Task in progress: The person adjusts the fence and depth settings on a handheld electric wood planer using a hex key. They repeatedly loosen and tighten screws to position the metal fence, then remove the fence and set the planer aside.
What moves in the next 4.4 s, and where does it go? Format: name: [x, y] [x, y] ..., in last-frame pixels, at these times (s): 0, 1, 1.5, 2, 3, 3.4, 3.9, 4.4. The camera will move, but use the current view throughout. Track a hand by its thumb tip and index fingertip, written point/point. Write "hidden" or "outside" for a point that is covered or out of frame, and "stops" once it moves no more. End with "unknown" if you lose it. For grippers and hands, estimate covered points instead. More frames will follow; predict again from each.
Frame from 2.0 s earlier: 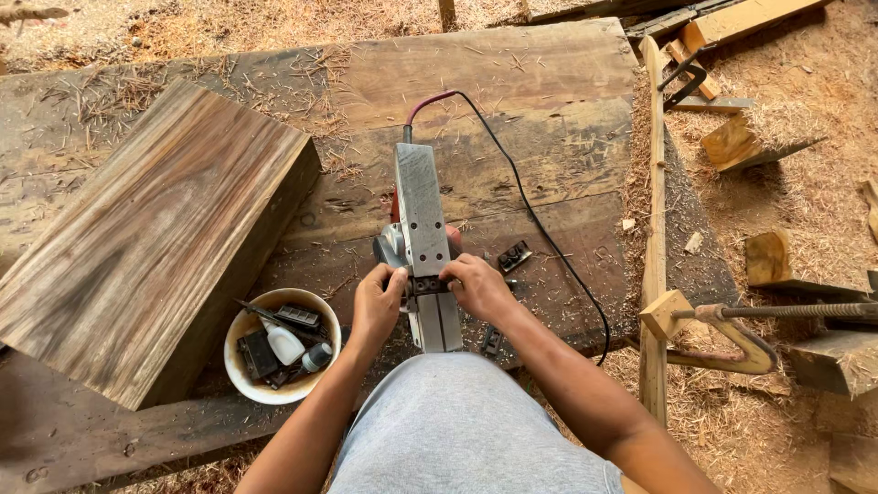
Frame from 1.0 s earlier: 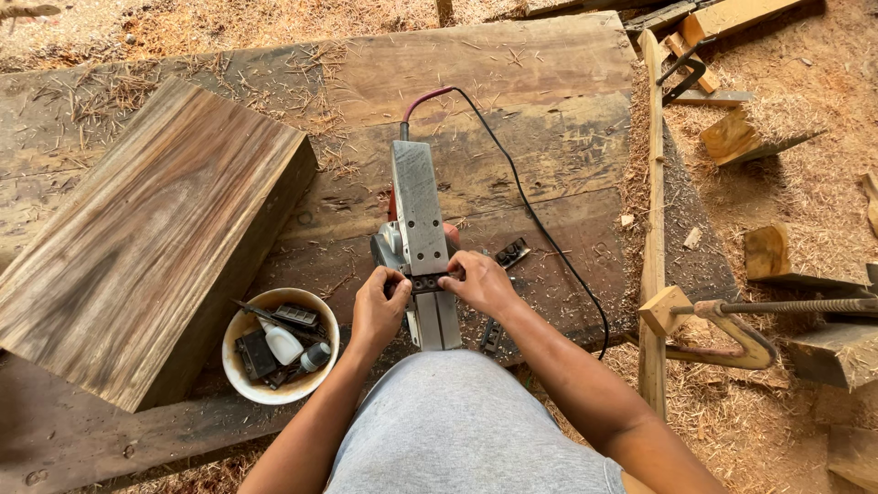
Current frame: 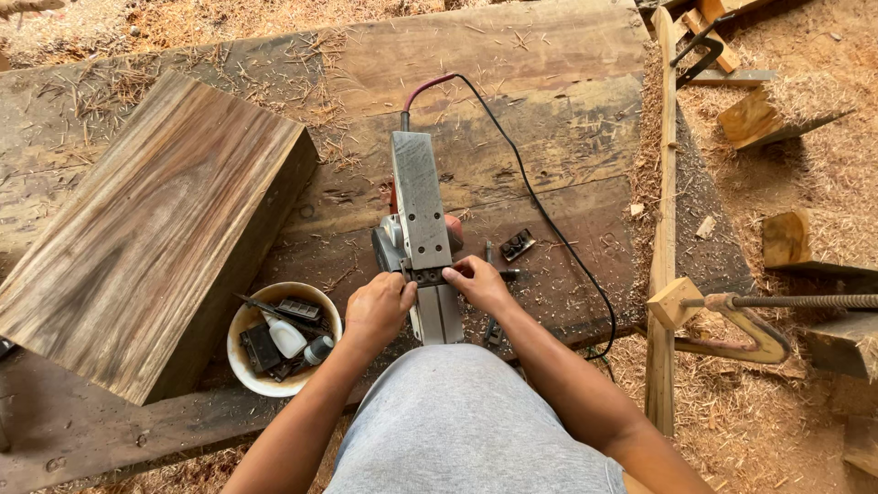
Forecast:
black blade clamp plate: [409, 279] hidden hidden [384, 297] [371, 289] [373, 288] [361, 290] [351, 303]
planer blade with slotted holder: [431, 277] [488, 291] [503, 300] [545, 298] [528, 310] stops
planer blade with slotted holder: [494, 331] [494, 331] [494, 331] [494, 318] [450, 275] [435, 279] [405, 285] [393, 290]
left hand: [413, 285]/[399, 292] [489, 317]/[466, 299] [474, 294]/[467, 303] [412, 298]/[396, 299] [389, 281]/[366, 285] [392, 282]/[367, 285] [375, 290]/[355, 287] [367, 298]/[347, 294]
right hand: [446, 270]/[455, 266] [501, 286]/[499, 282] [520, 297]/[515, 287] [495, 325]/[504, 300] [467, 269]/[461, 266] [453, 271]/[455, 261] [423, 278]/[435, 283] [414, 285]/[431, 289]

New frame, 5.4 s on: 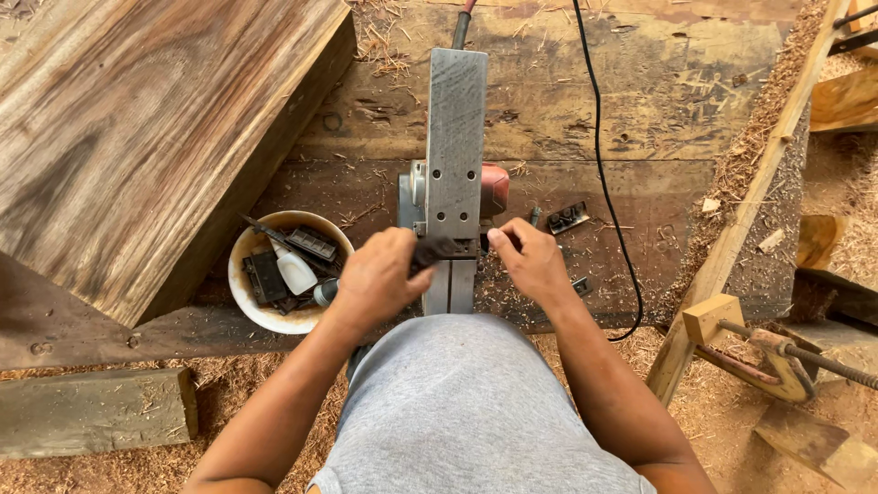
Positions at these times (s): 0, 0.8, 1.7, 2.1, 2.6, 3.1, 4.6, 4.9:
black blade clamp plate: [431, 252] [452, 254] [453, 249] [447, 272] [458, 268] [443, 254] stops
left hand: [428, 275]/[406, 254] [432, 256]/[416, 261] [435, 246]/[419, 247] [436, 243]/[470, 239] [457, 261]/[469, 260] [400, 236]/[388, 234] [405, 244]/[390, 237] [404, 244]/[389, 236]
right hand: [492, 232]/[499, 241] [474, 255]/[481, 255] [474, 245]/[483, 247] [465, 280]/[454, 262] [468, 270]/[465, 260] [473, 255]/[471, 243] [448, 241]/[481, 253] [451, 258]/[473, 245]

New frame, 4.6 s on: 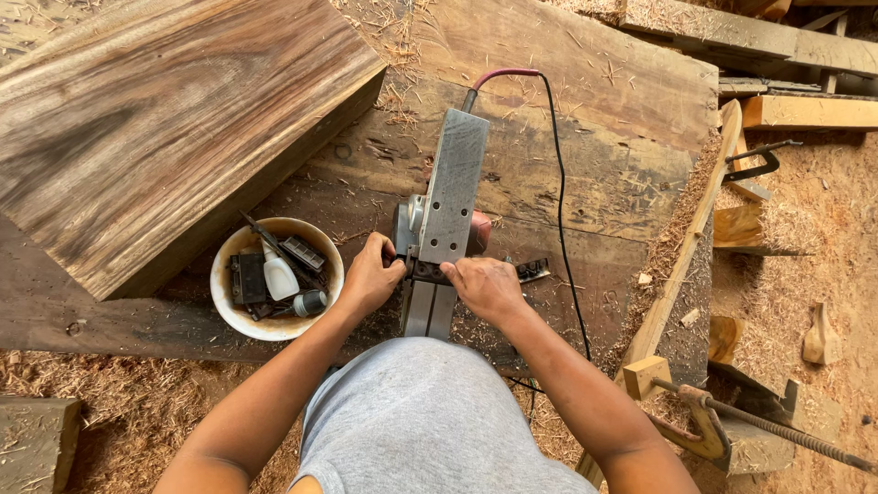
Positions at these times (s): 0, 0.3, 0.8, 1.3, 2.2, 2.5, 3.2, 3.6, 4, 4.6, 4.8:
left hand: [402, 263]/[388, 256] [402, 263]/[388, 255] [394, 267]/[408, 251] [399, 269]/[401, 251] [414, 263]/[422, 256] [414, 272]/[425, 264] [431, 273]/[433, 263] [427, 279]/[438, 258] [431, 274]/[434, 261] [425, 268]/[440, 261] [433, 269]/[434, 253]
right hand: [444, 264]/[467, 282] [448, 276]/[465, 270] [450, 267]/[471, 278] [445, 266]/[443, 254] [453, 272]/[446, 268] [456, 271]/[446, 268] [439, 277]/[453, 269] stops

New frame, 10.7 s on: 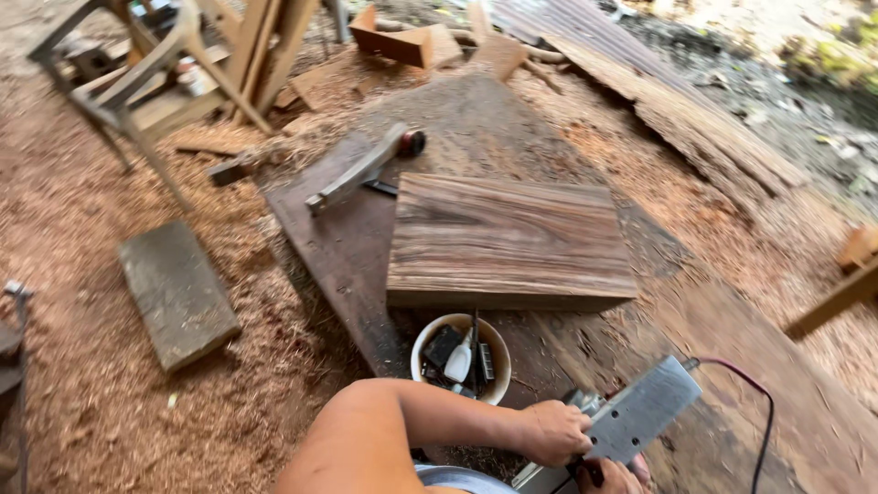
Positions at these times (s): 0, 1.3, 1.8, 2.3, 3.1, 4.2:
left hand: [568, 455]/[574, 449] [603, 439]/[612, 431] [602, 437]/[609, 427] [602, 440]/[602, 430] [574, 440]/[573, 438] [561, 433]/[566, 426]
right hand: [578, 459]/[586, 452] [575, 410]/[585, 410] [586, 411]/[598, 417] [584, 411]/[598, 415] [598, 469]/[610, 465] [604, 477]/[610, 479]

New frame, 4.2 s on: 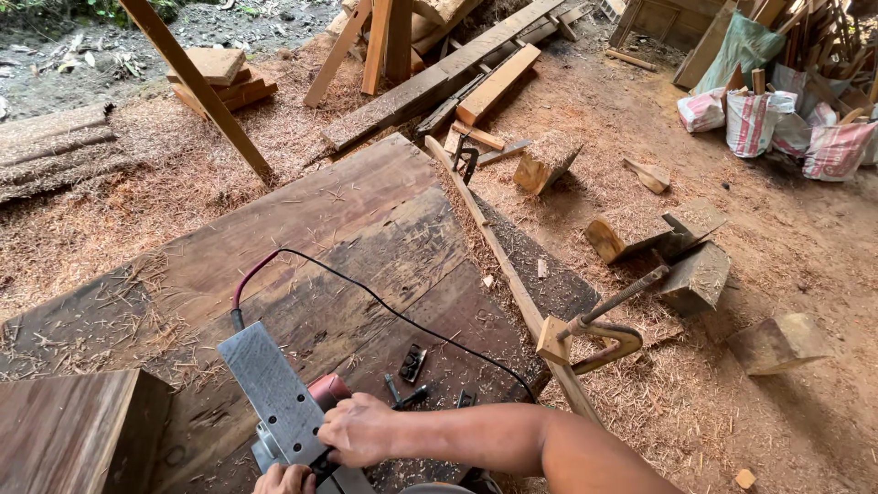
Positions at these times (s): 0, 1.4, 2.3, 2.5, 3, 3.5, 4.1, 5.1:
left hand: [317, 467]/[308, 464] [310, 468]/[304, 463] [310, 470]/[305, 466] [310, 472]/[304, 466] [307, 480]/[304, 471] [308, 478]/[305, 478] [304, 487]/[302, 483] [316, 477]/[320, 470]
right hand: [338, 459]/[343, 445] [339, 451]/[342, 445] [341, 450]/[342, 444] [339, 449]/[345, 445] [336, 449]/[339, 448] [336, 449]/[338, 447] [334, 452]/[336, 446] [399, 467]/[400, 461]

